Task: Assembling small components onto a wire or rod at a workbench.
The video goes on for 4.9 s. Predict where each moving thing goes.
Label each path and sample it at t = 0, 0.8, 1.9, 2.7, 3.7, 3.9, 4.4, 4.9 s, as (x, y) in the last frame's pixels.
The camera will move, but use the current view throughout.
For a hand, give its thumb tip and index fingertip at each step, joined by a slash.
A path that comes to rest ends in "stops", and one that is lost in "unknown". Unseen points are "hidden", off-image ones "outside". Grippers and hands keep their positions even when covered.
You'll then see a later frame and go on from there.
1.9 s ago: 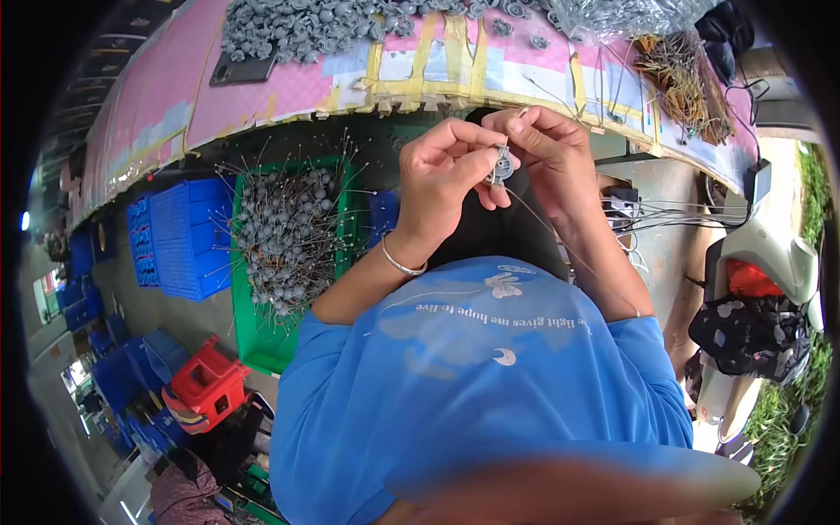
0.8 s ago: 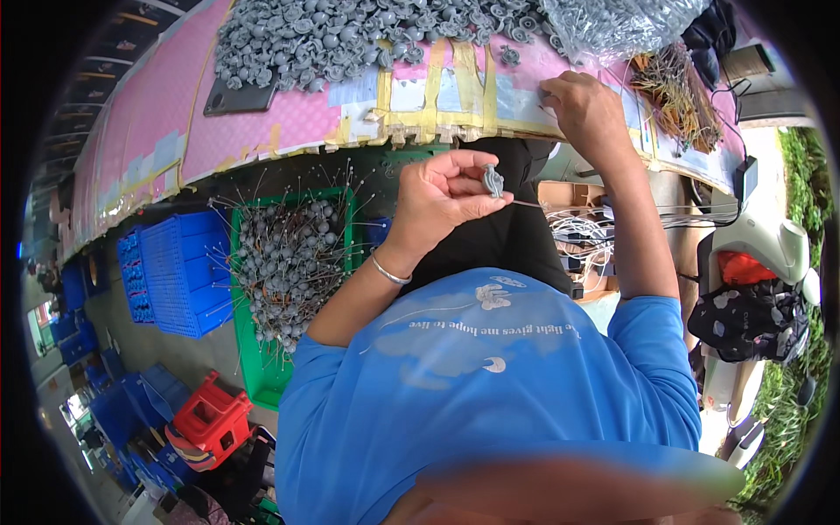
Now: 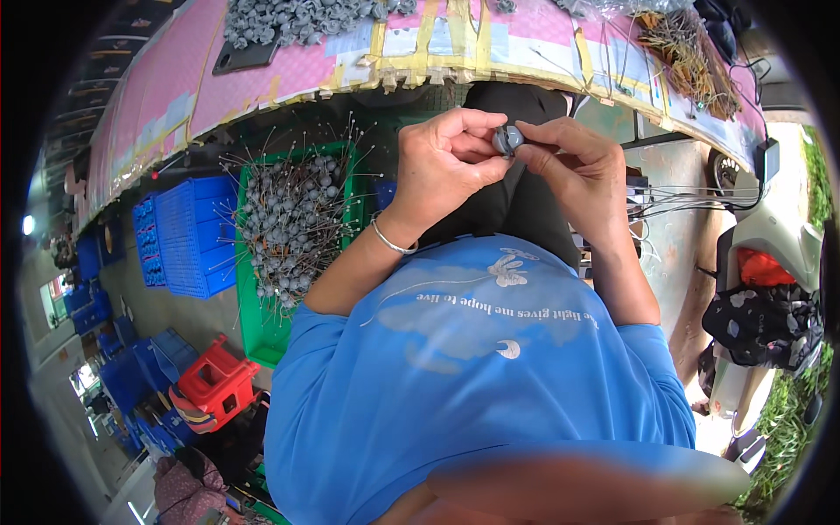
thin wire with orange strip: hidden (479, 112) (513, 190) hidden hidden hidden hidden hidden
grey plastic dome cap: (514, 136) (523, 145) (502, 148) hidden hidden hidden hidden hidden
grey plastic half-shell: hidden hidden hidden hidden (487, 122) (491, 115) (480, 134) (498, 165)
thin wire with orange strip: hidden hidden hidden (617, 79) (527, 88) (531, 123) (471, 125) (536, 210)
left hand: (503, 160)/(500, 121) (504, 153)/(513, 121) (495, 161)/(490, 138) (444, 63)/(437, 43) (481, 126)/(487, 103) (487, 123)/(495, 92) (465, 125)/(486, 108) (486, 147)/(502, 139)
right hand: (525, 155)/(519, 130) (526, 156)/(521, 136) (533, 119)/(526, 119) (601, 113)/(603, 101) (519, 131)/(522, 118) (521, 146)/(523, 133) (506, 155)/(506, 147) (519, 117)/(502, 118)

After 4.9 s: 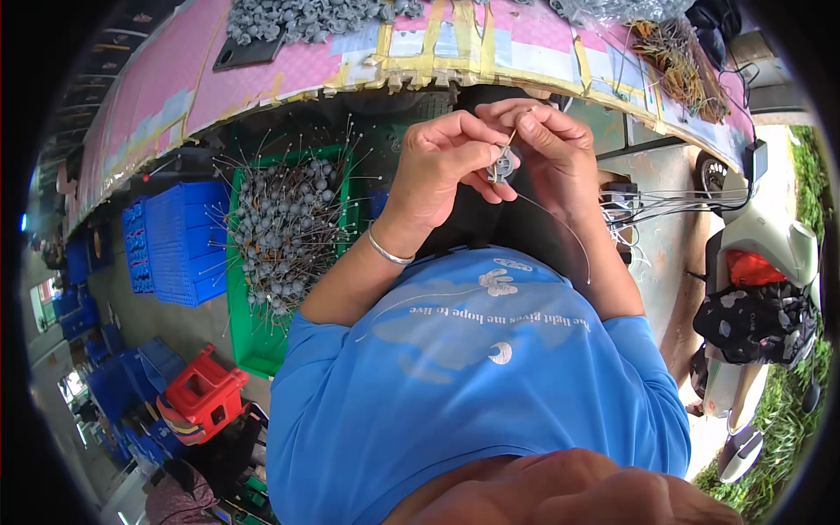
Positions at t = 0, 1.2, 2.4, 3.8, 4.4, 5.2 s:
grey plastic half-shell: (503, 164) (488, 143) (486, 139) (508, 173) hidden hidden
thin wire with orange strip: (541, 207) (523, 134) (473, 106) (492, 251) hidden hidden
grey plastic dome cap: hidden (511, 13) (495, 136) (511, 170) hidden hidden
left hand: (492, 146)/(507, 139) (489, 165)/(490, 123) (483, 153)/(491, 117) (494, 186)/(490, 163) (296, 213)/(282, 195) outside
right hand: (524, 117)/(507, 118) (518, 18)/(518, 11) (507, 143)/(499, 126) (519, 173)/(507, 152) (482, 147)/(464, 129) (601, 108)/(603, 99)

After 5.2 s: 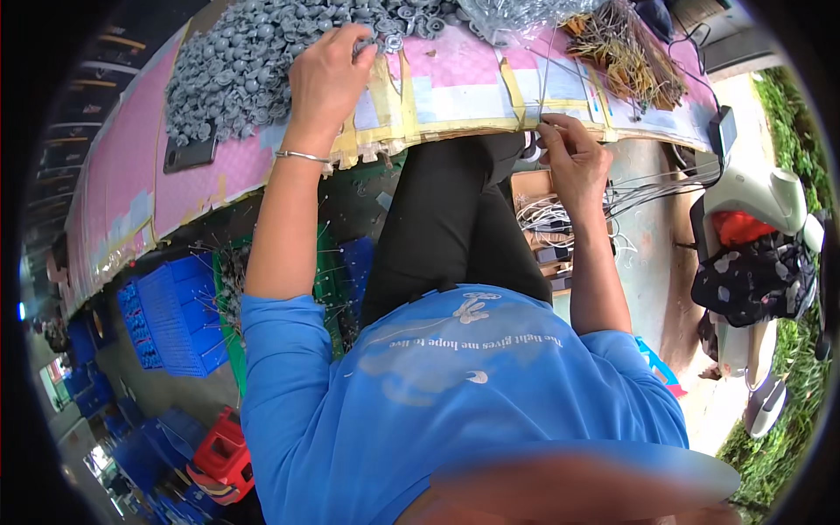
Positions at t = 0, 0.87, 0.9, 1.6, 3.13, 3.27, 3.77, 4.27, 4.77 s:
grey plastic half-shell: (364, 46) (423, 193) (423, 195) (472, 245) (450, 223) (446, 226) (413, 206) (410, 227) (431, 215)
thin wire with orange strip: (543, 94) (451, 213) (451, 214) (481, 291) (498, 236) (492, 249) (454, 225) (367, 205) (405, 176)
grey plastic dome cap: hidden hidden hidden hidden hidden (457, 44) (424, 191) (416, 221) (436, 212)
left hand: (371, 45)/(363, 36) (424, 208)/(422, 168) (423, 208)/(421, 168) (462, 239)/(475, 223) (455, 245)/(451, 209) (452, 247)/(447, 211) (425, 228)/(406, 187) (419, 237)/(406, 208) (439, 232)/(423, 190)
right hand: (545, 130)/(545, 118) (470, 201)/(441, 211) (471, 201)/(443, 211) (472, 191)/(450, 178) (458, 28)/(459, 25) (467, 42)/(462, 38) (438, 194)/(430, 173) (430, 224)/(419, 216) (446, 205)/(418, 196)

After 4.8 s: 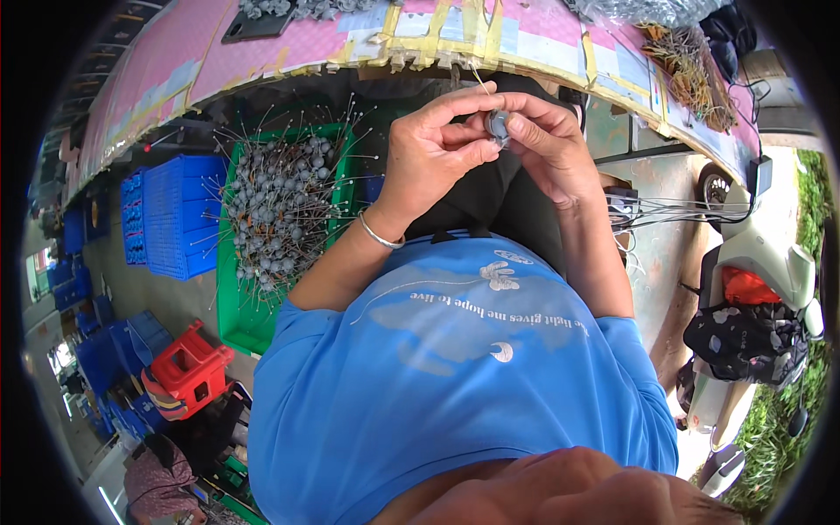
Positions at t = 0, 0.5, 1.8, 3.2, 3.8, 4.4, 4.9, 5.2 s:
thin wire with orange strip: (482, 83) (515, 90) hidden hidden hidden hidden hidden hidden
grey plastic dome cap: (500, 125) (489, 112) hidden hidden hidden hidden hidden hidden
grey plastic half-shell: hidden hidden hidden (508, 99) (523, 152) (529, 148) (508, 158) (510, 165)
thin wire with orange strip: hidden hidden hidden (524, 139) (536, 213) (530, 133) (543, 202) (543, 201)
left hand: (496, 146)/(495, 100) (487, 132)/(473, 105) (435, 40)/(434, 17) (505, 110)/(513, 79) (515, 137)/(531, 131) (524, 159)/(531, 134) (507, 178)/(512, 138) (508, 185)/(517, 150)
right hand: (514, 119)/(486, 106) (510, 105)/(497, 93) (674, 94)/(674, 93) (534, 142)/(534, 141) (540, 120)/(519, 111) (533, 116)/(520, 112) (558, 25)/(556, 12) (590, 25)/(583, 14)

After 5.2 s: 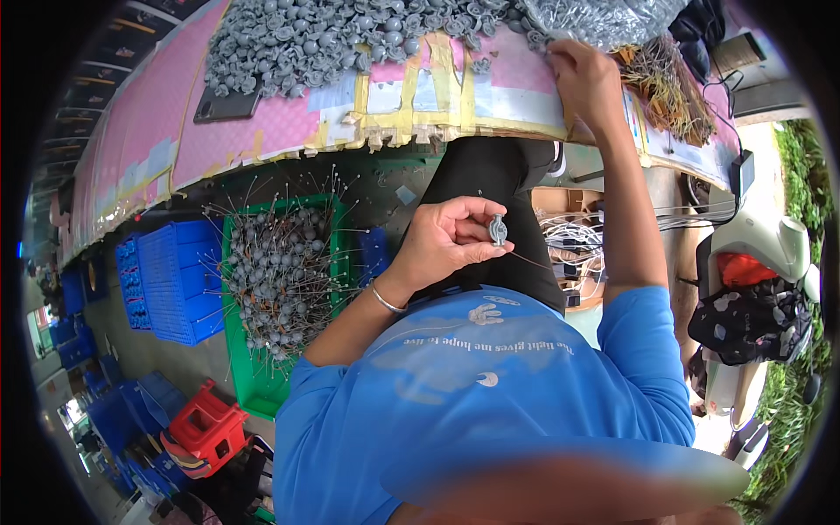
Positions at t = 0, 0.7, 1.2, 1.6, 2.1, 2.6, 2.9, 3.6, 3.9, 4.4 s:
grey plastic half-shell: (497, 231) (487, 211) (471, 200) (466, 207) (473, 206) (513, 208) (522, 197) (485, 239) (468, 239) hidden
thin wire with orange strip: (533, 262) (519, 245) (495, 218) (473, 196) (444, 168) (512, 164) (531, 156) (498, 297) (465, 298) hidden
grey plastic dome cap: hidden (535, 87) (484, 199) (474, 201) (482, 203) (519, 207) (527, 193) (489, 236) (471, 237) hidden
left hand: (498, 251)/(502, 214) (489, 231)/(486, 197) (479, 218)/(467, 179) (470, 218)/(465, 193) (471, 213)/(480, 191) (509, 226)/(517, 180) (520, 223)/(523, 170) (480, 256)/(473, 236) (460, 251)/(452, 230) (264, 292)/(247, 276)
right hand: (561, 60)/(552, 48) (540, 93)/(530, 79) (498, 215)/(490, 191) (492, 212)/(480, 196) (492, 209)/(486, 194) (531, 203)/(505, 186) (546, 184)/(518, 171) (505, 243)/(497, 219) (496, 234)/(481, 219) (485, 189)/(473, 169)

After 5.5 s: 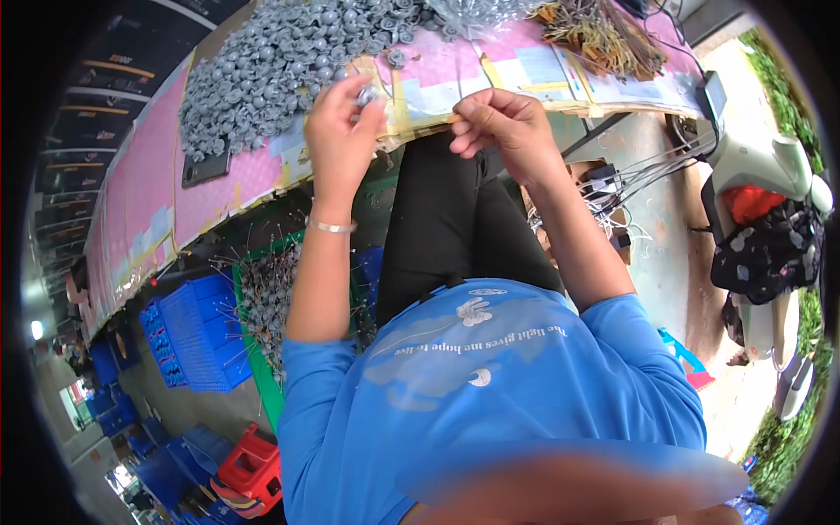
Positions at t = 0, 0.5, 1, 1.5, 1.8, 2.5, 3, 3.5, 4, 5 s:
grey plastic half-shell: (367, 97) (419, 174) (415, 193) (458, 220) (448, 202) (447, 214) (442, 212) (416, 199) (422, 206) (423, 190)
thin wire with orange strip: (458, 108) (449, 188) (457, 225) (494, 241) (480, 228) (490, 211) (486, 218) (436, 200) (387, 184) hidden
grey plastic dome cap: hidden hidden hidden hidden hidden hidden (418, 50) (421, 191) (427, 200) (426, 184)
left hand: (385, 105)/(378, 85) (421, 191)/(415, 152) (401, 193)/(416, 174) (447, 211)/(458, 200) (445, 211)/(443, 185) (452, 235)/(445, 196) (447, 232)/(439, 194) (428, 215)/(408, 179) (428, 216)/(416, 190) (428, 204)/(412, 189)
right hand: (469, 102)/(461, 110) (465, 171)/(455, 177) (463, 201)/(454, 187) (465, 170)/(455, 175) (447, 169)/(440, 168) (421, 30)/(409, 24) (426, 50)/(422, 41) (437, 194)/(426, 177) (441, 208)/(433, 194) (444, 160)/(427, 155)

